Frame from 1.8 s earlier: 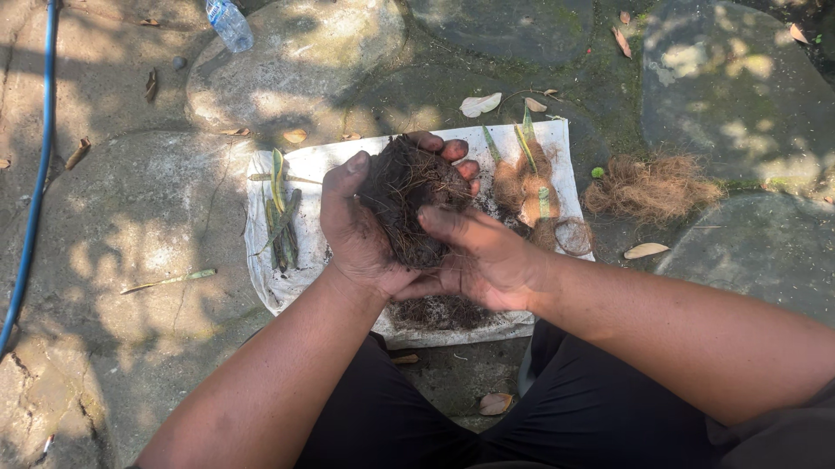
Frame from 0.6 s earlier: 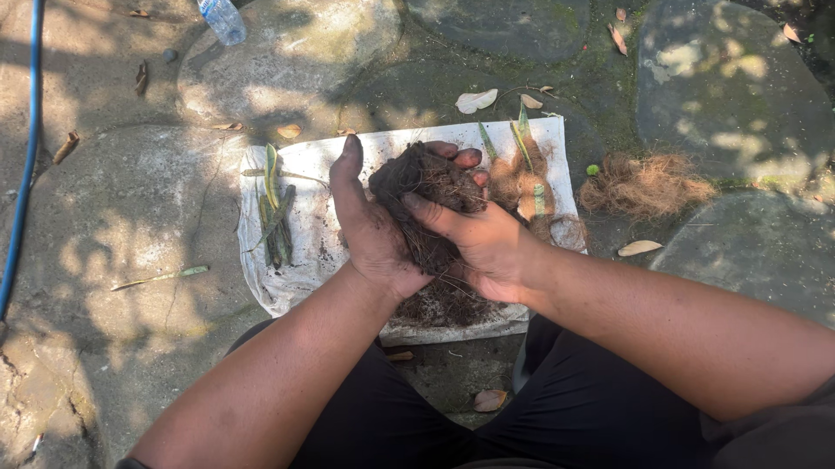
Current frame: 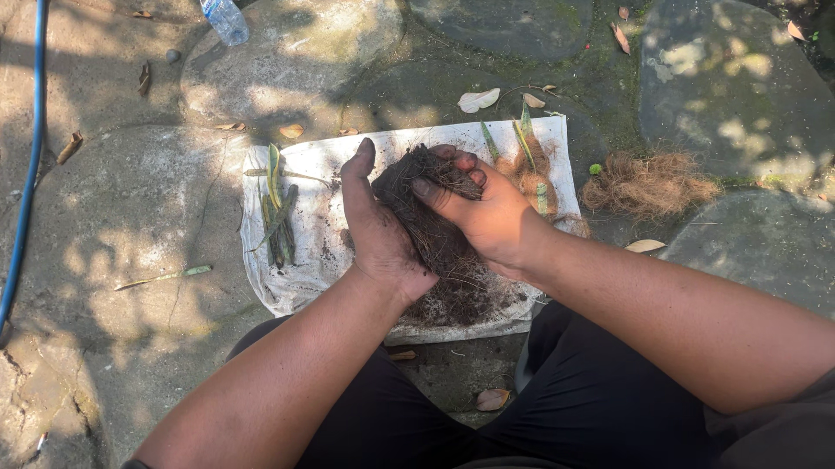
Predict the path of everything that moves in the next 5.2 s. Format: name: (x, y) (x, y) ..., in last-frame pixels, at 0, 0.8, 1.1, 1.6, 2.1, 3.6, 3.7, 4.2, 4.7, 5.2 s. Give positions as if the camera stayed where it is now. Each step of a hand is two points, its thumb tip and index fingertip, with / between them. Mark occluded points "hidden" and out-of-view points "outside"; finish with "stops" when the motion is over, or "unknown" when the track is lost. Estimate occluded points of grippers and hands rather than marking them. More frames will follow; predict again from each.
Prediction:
dark clump of soil with fibers: (425, 205) (445, 209) (440, 211) (443, 215) (438, 212) (419, 198) (421, 200) (427, 202) stops
left hand: (363, 142)/(449, 157) (390, 150)/(449, 153) (386, 153)/(459, 152) (400, 162)/(444, 159) (390, 156)/(445, 160) (378, 156)/(435, 156) (377, 156)/(434, 156) (379, 166)/(426, 162) stops
right hand: (427, 192)/(427, 161) (490, 132)/(451, 154) (463, 152)/(424, 155) (455, 172)/(442, 157) (438, 187)/(419, 171) (445, 181)/(438, 151) (445, 181)/(438, 151) (431, 203)/(430, 156) (438, 190)/(431, 158) (427, 211)/(425, 164)

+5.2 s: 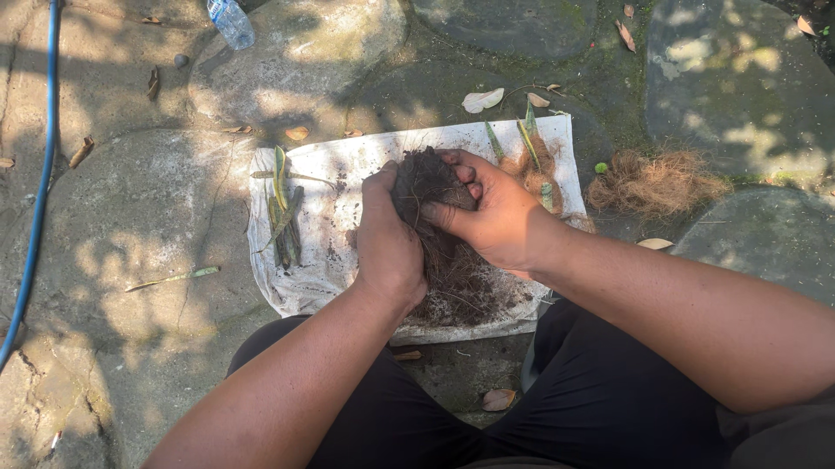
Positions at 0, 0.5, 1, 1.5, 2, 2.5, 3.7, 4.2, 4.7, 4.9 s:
dark clump of soil with fibers: (431, 202) (419, 197) (386, 182) (384, 182) (406, 191) (407, 191) (405, 192) (404, 191) (406, 194) (413, 199)
left hand: (379, 170)/(425, 164) (370, 156)/(443, 149) (322, 139)/(399, 124) (326, 141)/(395, 123) (364, 148)/(431, 142) (361, 145)/(429, 145) (359, 147)/(420, 138) (366, 138)/(421, 137) (372, 141)/(439, 148) (378, 150)/(442, 157)
right hand: (427, 210)/(425, 163) (426, 219)/(408, 193) (426, 238)/(422, 229) (440, 224)/(454, 210) (431, 243)/(443, 176) (420, 213)/(403, 189) (413, 265)/(433, 159) (430, 256)/(434, 137) (441, 269)/(438, 168) (439, 258)/(454, 189)

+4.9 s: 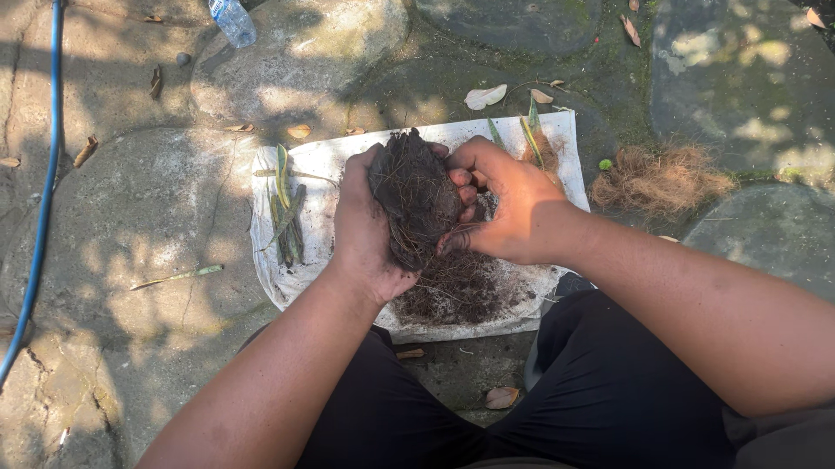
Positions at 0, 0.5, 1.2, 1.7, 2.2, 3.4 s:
dark clump of soil with fibers: (414, 195) (412, 192) (417, 188) (415, 194) (407, 189) (438, 207)
left hand: (377, 146)/(442, 153) (370, 144)/(436, 147) (362, 152)/(431, 138) (370, 150)/(435, 141) (367, 147)/(428, 138) (388, 144)/(466, 150)
right hand: (440, 255)/(455, 185) (436, 220)/(439, 169) (426, 230)/(407, 212) (432, 212)/(413, 209) (435, 190)/(415, 189) (457, 181)/(435, 165)

